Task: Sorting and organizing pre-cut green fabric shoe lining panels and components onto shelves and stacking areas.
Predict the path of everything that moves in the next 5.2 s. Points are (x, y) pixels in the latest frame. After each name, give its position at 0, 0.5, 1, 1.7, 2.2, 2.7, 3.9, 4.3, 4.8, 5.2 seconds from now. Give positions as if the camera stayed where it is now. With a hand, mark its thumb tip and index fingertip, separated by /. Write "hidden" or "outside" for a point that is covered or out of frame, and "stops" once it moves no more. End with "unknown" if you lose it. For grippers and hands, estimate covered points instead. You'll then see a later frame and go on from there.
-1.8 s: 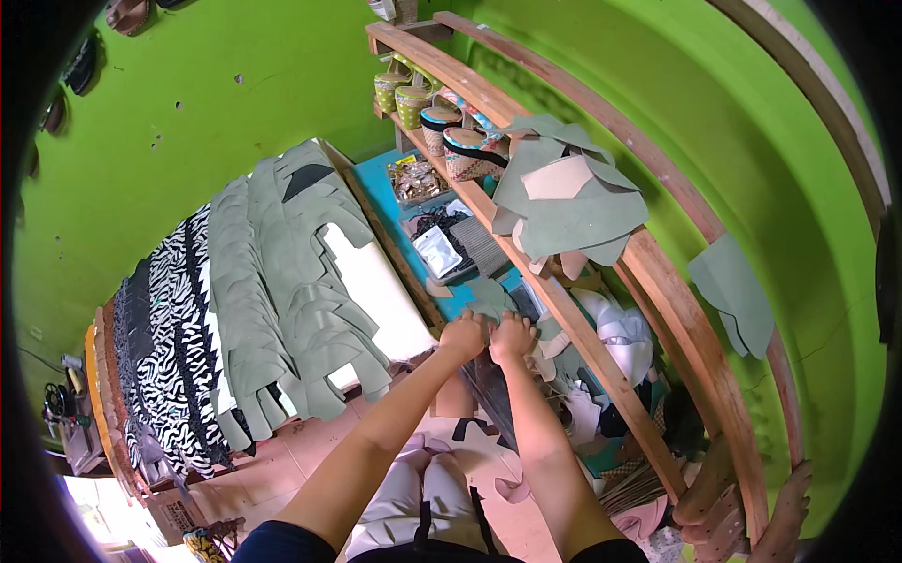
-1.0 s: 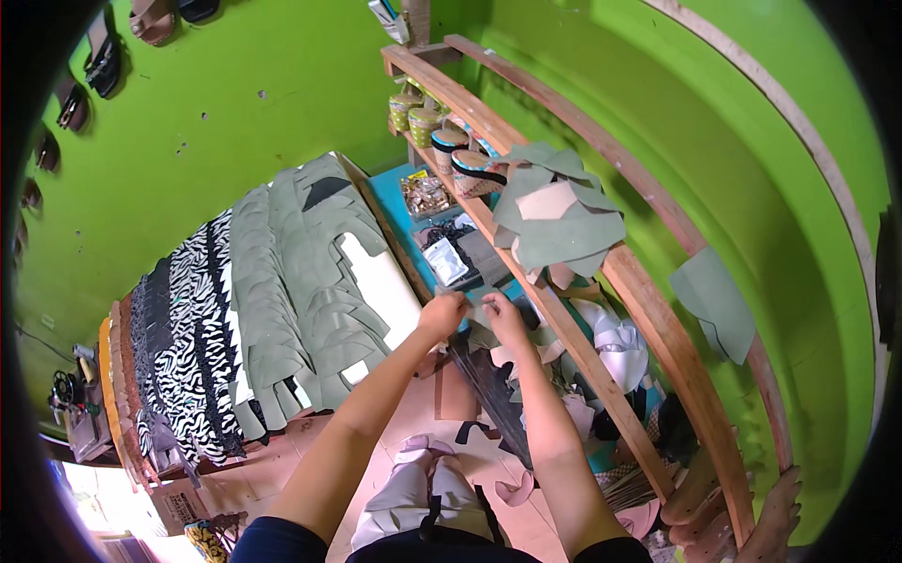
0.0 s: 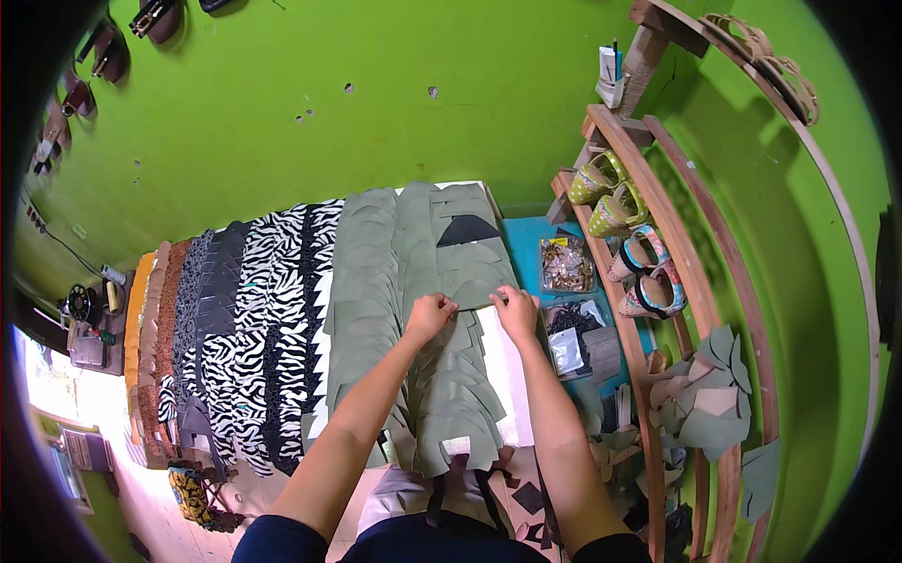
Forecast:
U-shaped green fabric panel: hidden hidden hidden hidden hidden hidden (778, 353) (781, 368) (759, 343) (768, 348)
left hand: (455, 304)/(448, 309) (456, 308)/(446, 304) (469, 331)/(457, 303) (464, 319)/(457, 294) (556, 335)/(565, 302) (713, 392)/(739, 347) (726, 395)/(728, 376) (762, 386)/(772, 332) (768, 350)/(768, 343) (763, 354)/(761, 335)
right hand: (490, 296)/(499, 290) (491, 297)/(499, 287) (477, 317)/(485, 291) (485, 312)/(492, 287) (561, 346)/(562, 334) (730, 372)/(782, 338) (809, 367)/(801, 351) (805, 378)/(797, 361) (748, 371)/(771, 345) (787, 368)/(792, 361)

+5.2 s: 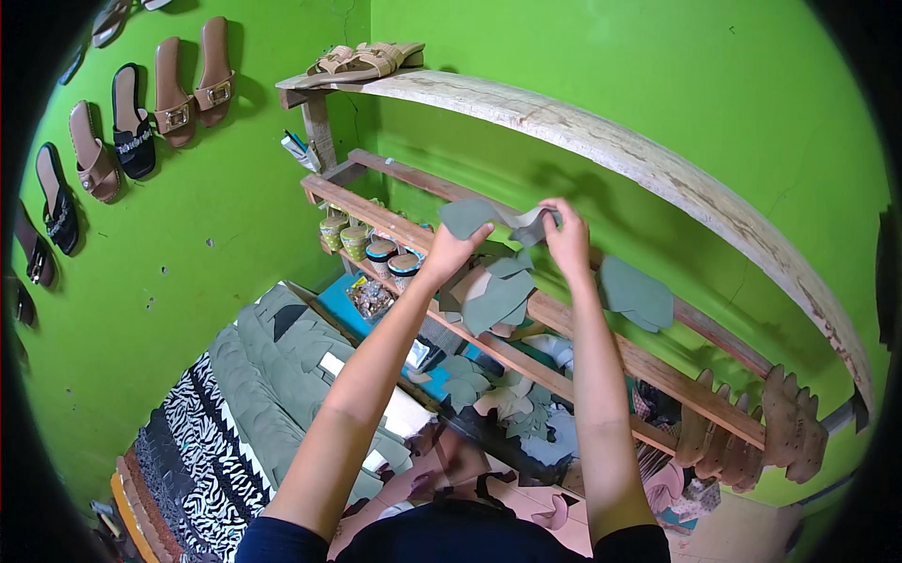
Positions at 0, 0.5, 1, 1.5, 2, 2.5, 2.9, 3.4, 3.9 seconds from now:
U-shaped green fabric panel: (500, 220) (515, 221) (419, 213) (342, 373) (336, 373) (324, 362) stops
left hand: (490, 227)/(485, 218) (499, 256)/(497, 216) (374, 230)/(384, 234) (310, 372)/(321, 371) (322, 390)/(328, 396) (313, 383)/(313, 389) (325, 386)/(310, 370) (337, 391)/(323, 377) (455, 425)/(446, 406)
right hand: (543, 214)/(542, 205) (533, 198)/(529, 189) (430, 202)/(429, 198) (339, 355)/(334, 355) (345, 358)/(351, 352) (338, 353)/(340, 346) (334, 375)/(326, 357) (345, 388)/(335, 370) (453, 421)/(450, 407)

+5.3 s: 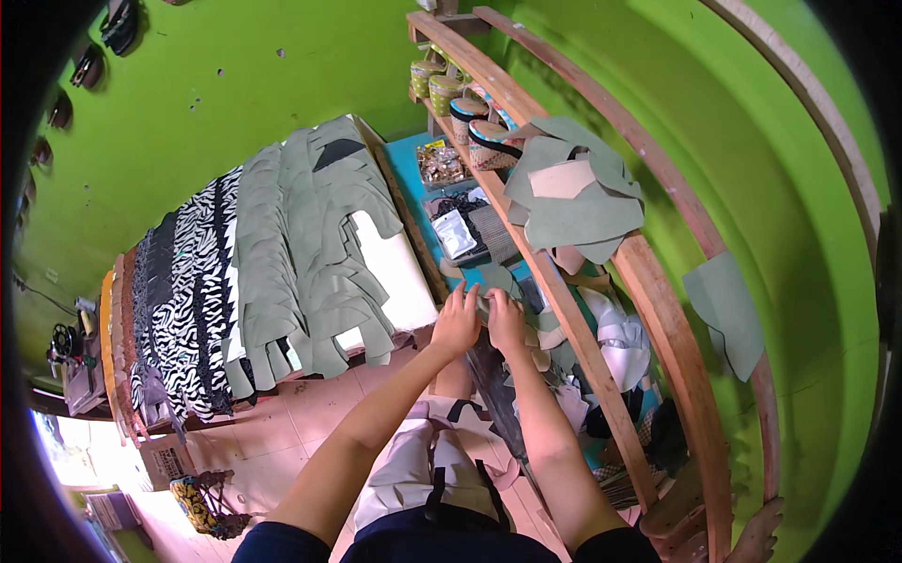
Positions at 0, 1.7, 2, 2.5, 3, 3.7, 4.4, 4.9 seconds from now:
small green fabric panel: (482, 300) (349, 209) (349, 209) hidden hidden hidden hidden hidden
U-shaped green fabric panel: hidden hidden hidden hidden hidden (678, 171) (635, 212) (643, 257)
left hand: (477, 319)/(473, 286) (354, 247)/(348, 223) (354, 245)/(351, 222) (481, 193)/(486, 159) (583, 186)/(591, 145) (605, 207)/(613, 163) (653, 184)/(659, 177) (649, 227)/(672, 211)
right hand: (493, 299)/(495, 295) (363, 233)/(367, 210) (361, 235)/(363, 212) (484, 194)/(483, 163) (606, 186)/(619, 172) (717, 151)/(714, 142) (702, 189)/(688, 208) (693, 226)/(701, 206)

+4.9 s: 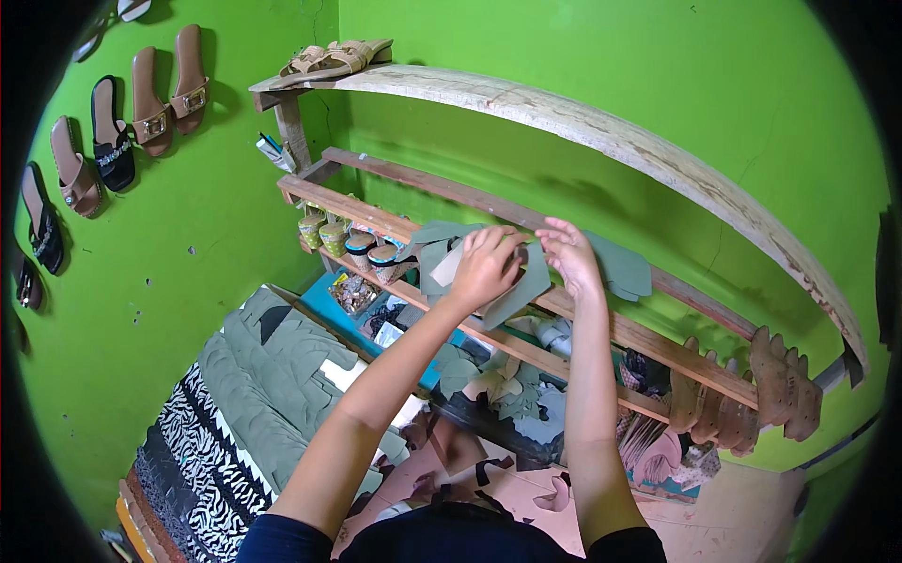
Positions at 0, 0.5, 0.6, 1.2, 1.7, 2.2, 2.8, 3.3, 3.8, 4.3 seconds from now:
U-shaped green fabric panel: (521, 277) (510, 291) (507, 292) (521, 271) (415, 271) (310, 321) (323, 377) (316, 365) stops
left hand: (513, 259)/(521, 240) (506, 272)/(511, 255) (503, 272)/(509, 255) (495, 255)/(495, 219) (401, 249)/(392, 232) (288, 316)/(285, 308) (315, 391)/(317, 393) (317, 391)/(310, 386) (337, 394)/(321, 380) (444, 411)/(433, 396)
right hand: (541, 237)/(541, 219) (521, 255)/(532, 240) (519, 261)/(531, 245) (529, 239)/(520, 206) (420, 218)/(385, 200) (321, 299)/(307, 296) (336, 355)/(334, 353) (335, 361)/(333, 357) (335, 385)/(327, 365) (446, 409)/(440, 397)

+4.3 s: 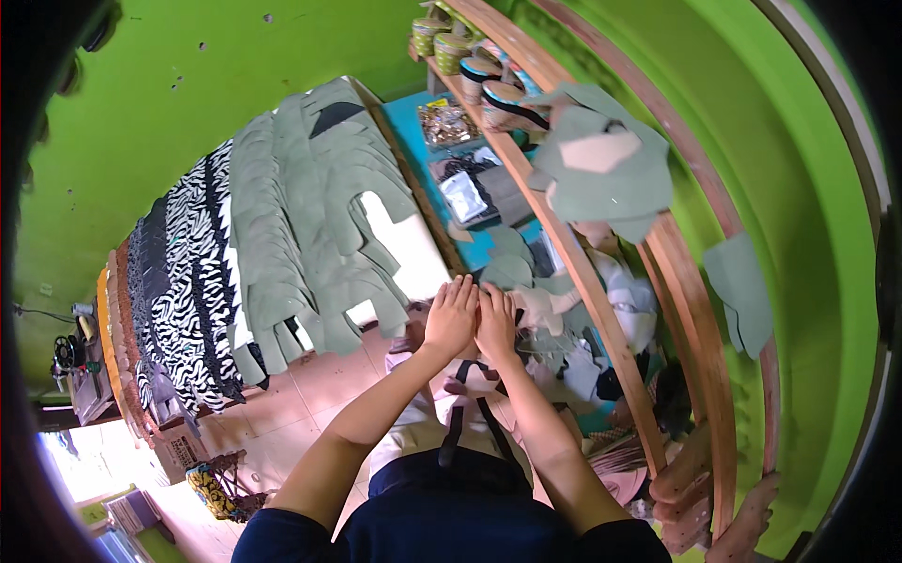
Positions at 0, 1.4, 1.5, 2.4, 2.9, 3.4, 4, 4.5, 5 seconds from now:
small green fabric panel: hidden (507, 274) (491, 272) (371, 199) (365, 200) (365, 200) hidden hidden hidden
U-shaped green fabric panel: hidden (620, 193) (620, 193) (620, 193) (620, 193) (620, 193) (620, 193) (620, 193) (635, 156)
left hand: (473, 309)/(473, 285) (496, 279)/(484, 282) (479, 277)/(467, 283) (354, 209)/(345, 219) (361, 229)/(353, 207) (365, 239)/(353, 214) (442, 183)/(444, 158) (617, 173)/(634, 137) (617, 161)/(632, 128)
right hand: (477, 307)/(479, 290) (513, 269)/(515, 258) (498, 269)/(500, 258) (390, 195)/(392, 185) (372, 223)/(369, 204) (381, 221)/(391, 192) (452, 181)/(444, 152) (658, 176)/(680, 182) (647, 148)/(655, 151)

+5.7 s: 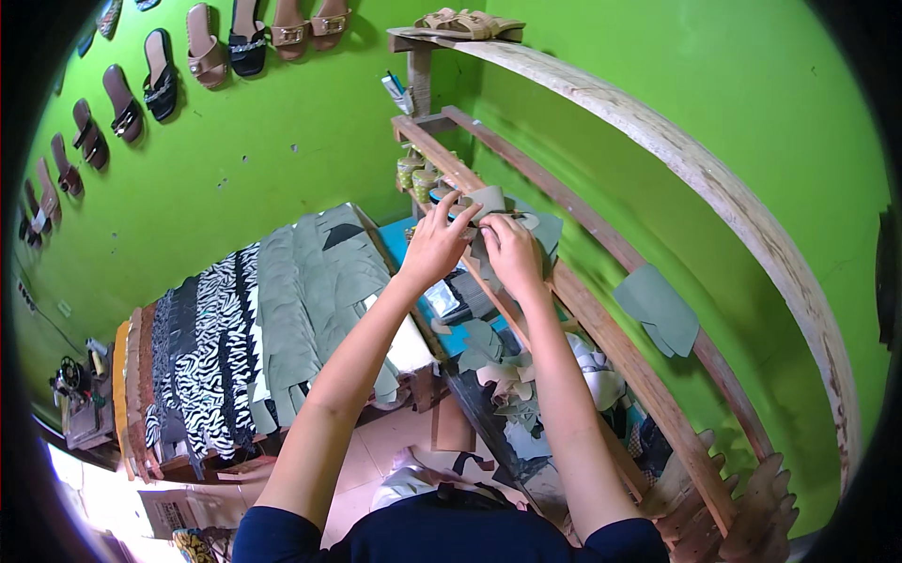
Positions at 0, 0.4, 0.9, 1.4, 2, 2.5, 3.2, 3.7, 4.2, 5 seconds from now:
U-shaped green fabric panel: (483, 211) (453, 249) (399, 311) (378, 319) (360, 299) stops
small green fabric panel: hidden hidden hidden hidden hidden hidden hidden (475, 357) (471, 331) (454, 330)
left hand: (464, 242)/(478, 205) (434, 247)/(437, 234) (378, 313)/(374, 309) (359, 330)/(356, 336) (348, 308)/(344, 310) (363, 321)/(357, 302) (419, 345)/(420, 332) (472, 393)/(472, 386) (470, 351)/(467, 340) (453, 340)/(449, 327)
right hand: (487, 228)/(486, 224) (456, 240)/(453, 235) (417, 304)/(413, 297) (388, 305)/(389, 302) (375, 285)/(376, 284) (371, 309)/(369, 292) (425, 341)/(422, 332) (491, 382)/(491, 376) (482, 338)/(493, 331) (464, 336)/(463, 332)

